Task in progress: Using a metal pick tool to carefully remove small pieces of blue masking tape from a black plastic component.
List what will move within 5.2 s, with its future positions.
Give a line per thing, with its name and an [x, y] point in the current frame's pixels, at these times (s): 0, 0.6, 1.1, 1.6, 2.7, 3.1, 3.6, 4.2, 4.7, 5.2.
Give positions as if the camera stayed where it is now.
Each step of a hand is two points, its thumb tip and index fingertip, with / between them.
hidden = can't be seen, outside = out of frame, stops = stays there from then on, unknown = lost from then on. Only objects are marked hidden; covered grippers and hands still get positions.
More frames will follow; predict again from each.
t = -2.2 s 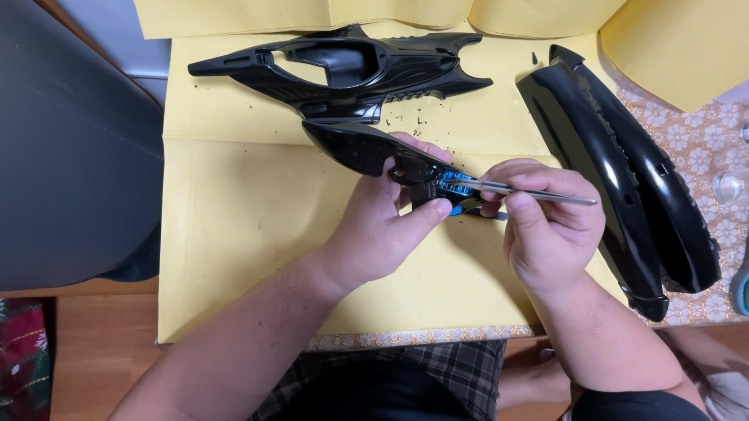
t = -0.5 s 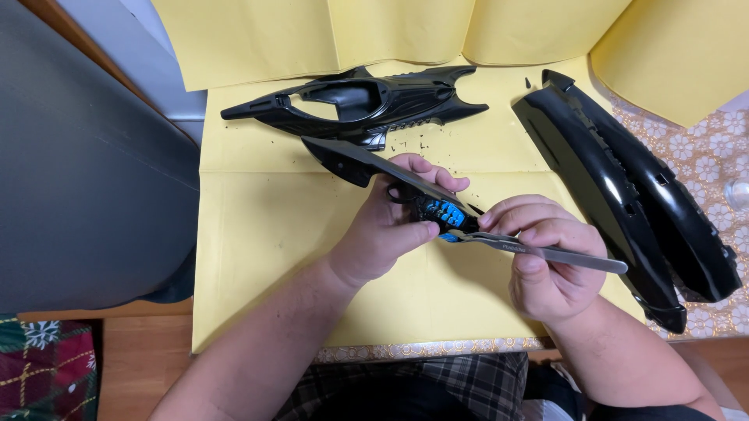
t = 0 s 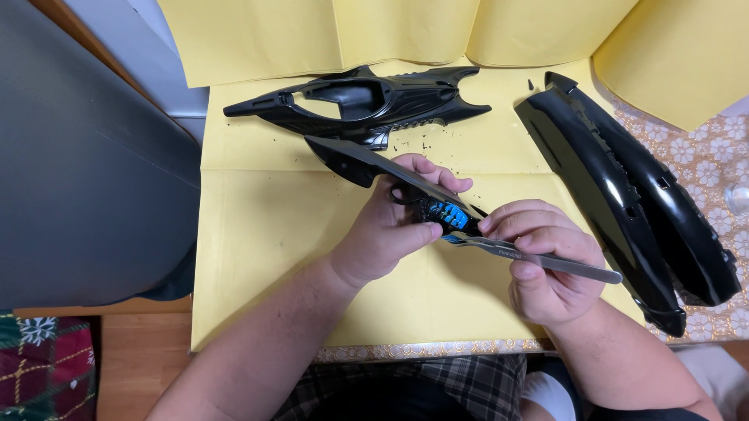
black plastic component with blue masking tape: [401, 182] [407, 183] [412, 174] [419, 179] [417, 178] [418, 180] stops
silver curved-tip metal tweezers: [536, 258] [543, 244] [536, 219] [515, 253] [519, 247] [525, 242] [525, 241] [526, 241] [523, 242] [529, 239]
left hand: [439, 229]/[430, 176] [447, 228]/[432, 178] [449, 217]/[434, 174] [430, 197]/[440, 187] [430, 192]/[442, 184] [428, 190]/[441, 186] [426, 196]/[442, 187] [424, 195]/[440, 182] [420, 190]/[434, 177] [425, 194]/[439, 181]
right hand: [523, 267]/[522, 248] [532, 247]/[532, 232] [518, 226]/[529, 207] [489, 242]/[502, 243] [494, 238]/[505, 239] [498, 237]/[509, 233] stops

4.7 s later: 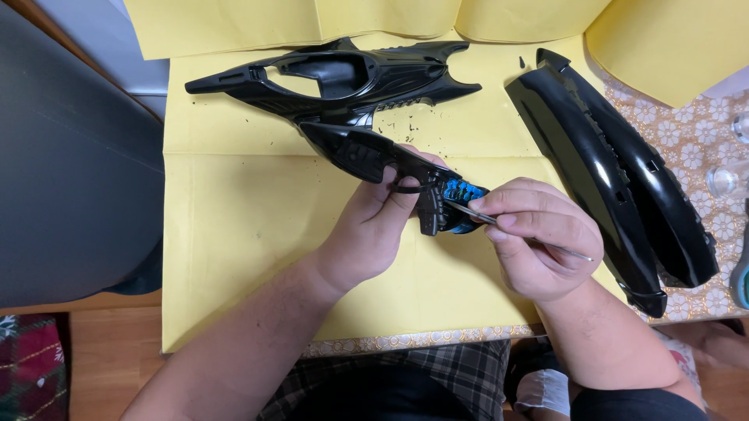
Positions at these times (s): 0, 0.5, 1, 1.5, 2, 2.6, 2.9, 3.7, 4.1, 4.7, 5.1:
black plastic component with blue masking tape: [407, 165] [408, 168] [409, 171] [410, 186] [407, 185] [405, 187] [404, 186] [395, 152] [330, 123] [361, 138] [390, 171]
silver curved-tip metal tweezers: [518, 232] [524, 228] [527, 225] [539, 228] [533, 224] [530, 219] [531, 217] [580, 208] [453, 211] [420, 232] [420, 232]
left hand: [408, 175]/[423, 161] [413, 180]/[427, 166] [417, 176]/[438, 168] [417, 183]/[435, 172] [411, 188]/[433, 177] [409, 189]/[434, 176] [406, 185]/[438, 180] [391, 159]/[401, 147] [317, 112]/[325, 92] [362, 122]/[365, 118] [391, 160]/[406, 156]
right hand: [490, 226]/[503, 226] [494, 223]/[506, 222] [498, 223]/[512, 221] [508, 227]/[525, 221] [510, 227]/[523, 214] [503, 225]/[515, 212] [505, 221]/[518, 207] [555, 211]/[564, 200] [447, 233]/[458, 228] [433, 216]/[431, 192] [393, 286]/[386, 192]

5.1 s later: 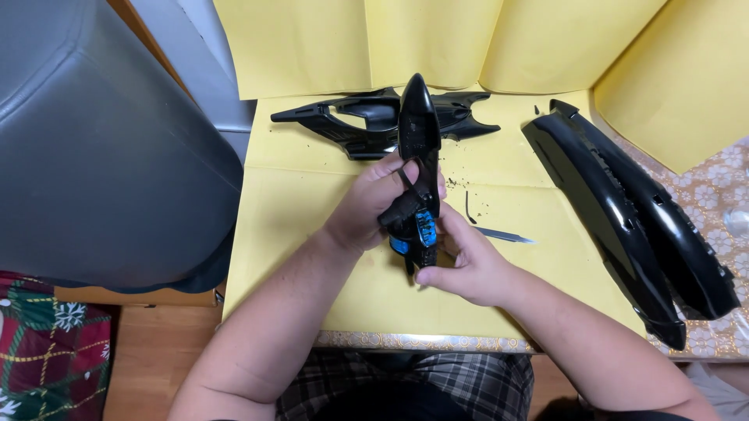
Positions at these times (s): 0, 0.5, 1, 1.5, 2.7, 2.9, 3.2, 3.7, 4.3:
black plastic component with blue masking tape: [419, 181] [438, 173] [440, 175] [443, 174] [433, 170] stops
left hand: [420, 171]/[432, 168] [446, 209]/[449, 155] [455, 233]/[453, 154] [433, 192]/[443, 153] [418, 194]/[415, 197] [410, 182]/[407, 191] [416, 187]/[415, 196] [416, 187]/[408, 195] [414, 188]/[402, 202]
right hand: [416, 280]/[415, 202] [430, 253]/[443, 181] [437, 256]/[444, 187] [445, 254]/[438, 192] [440, 240]/[448, 182] [444, 242]/[454, 180] [442, 243]/[453, 176] stops

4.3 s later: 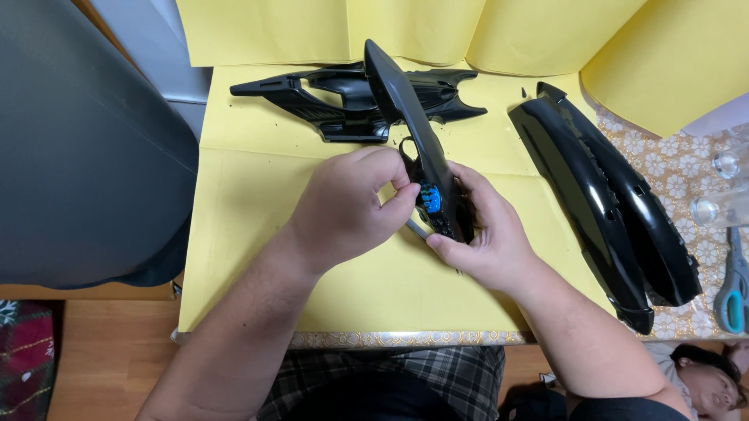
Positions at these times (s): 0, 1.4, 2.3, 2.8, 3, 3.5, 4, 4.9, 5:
black plastic component with blue masking tape: [428, 158] [424, 159] [427, 162] [433, 157] [432, 158] [437, 156] [441, 156] [450, 142] [446, 146]
left hand: [402, 180]/[389, 196] [413, 190]/[398, 197] [405, 183]/[389, 201] [413, 191]/[407, 191] [410, 184]/[403, 188] [407, 189]/[410, 197] [410, 180]/[403, 190] [425, 186]/[403, 149] [430, 193]/[412, 151]
right hand: [429, 238]/[444, 161] [429, 243]/[451, 166] [430, 241]/[448, 163] [436, 239]/[446, 168] [434, 240]/[445, 169] [438, 236]/[451, 167] [455, 237]/[446, 172] [449, 231]/[454, 149] [441, 234]/[454, 148]

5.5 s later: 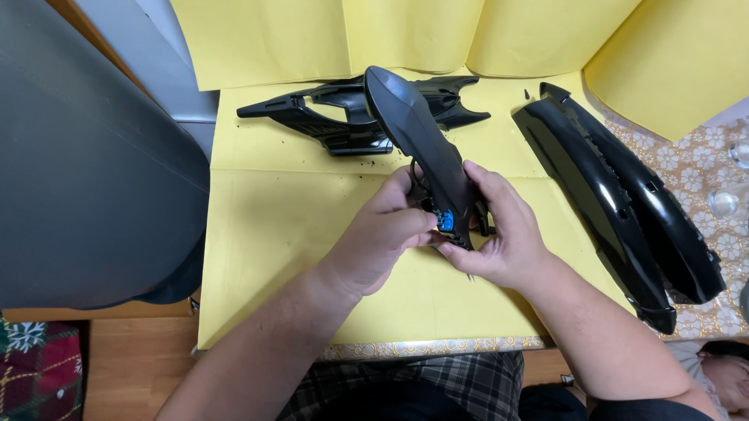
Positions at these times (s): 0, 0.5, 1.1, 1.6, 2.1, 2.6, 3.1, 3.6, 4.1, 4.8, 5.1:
black plastic component with blue masking tape: [437, 164] [417, 174] [416, 173] [420, 169] [425, 166] [432, 165] [475, 147] [473, 147] [418, 143] [423, 147] [416, 145]
left hand: [432, 221]/[446, 178] [425, 229]/[440, 189] [424, 228]/[440, 184] [422, 226]/[438, 186] [423, 232]/[436, 192] [428, 232]/[444, 179] [464, 245]/[451, 160] [438, 201]/[444, 151] [452, 222]/[410, 160] [450, 215]/[416, 165] [442, 209]/[409, 156]
right hand: [440, 245]/[469, 164] [434, 244]/[464, 168] [434, 240]/[461, 167] [438, 242]/[463, 169] [440, 242]/[464, 168] [441, 246]/[465, 165] [498, 235]/[451, 178] [522, 234]/[445, 188] [493, 193]/[477, 185] [476, 213]/[451, 188] [468, 191]/[469, 192]

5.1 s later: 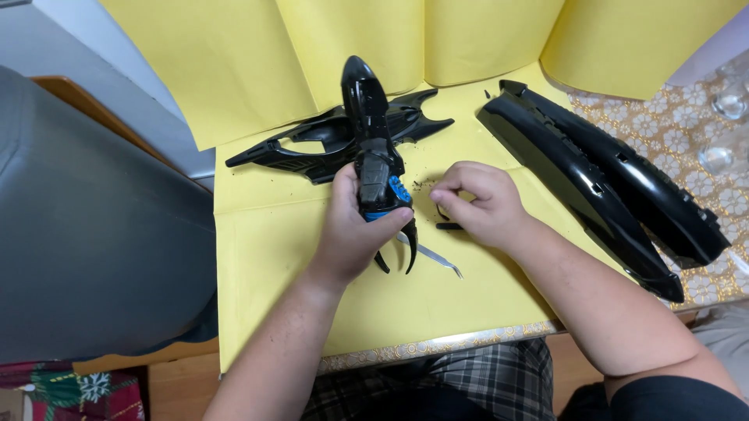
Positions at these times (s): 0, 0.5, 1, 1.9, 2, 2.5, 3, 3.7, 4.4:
black plastic component with blue masking tape: [376, 161] [383, 162] [383, 163] [398, 168] [396, 168] [393, 166] [389, 167] [385, 158] [383, 159]
left hand: [408, 214]/[375, 172] [405, 220]/[361, 153] [411, 223]/[358, 156] [425, 230]/[375, 159] [425, 229]/[371, 159] [419, 226]/[374, 161] [419, 221]/[366, 157] [419, 226]/[359, 150] [418, 223]/[350, 159]
right hand: [432, 193]/[435, 194] [470, 135]/[461, 146] [443, 170]/[444, 165] [446, 187]/[440, 186] [428, 218]/[427, 208] [423, 228]/[419, 217] [429, 229]/[432, 217] [441, 225]/[446, 226] [422, 229]/[429, 231]

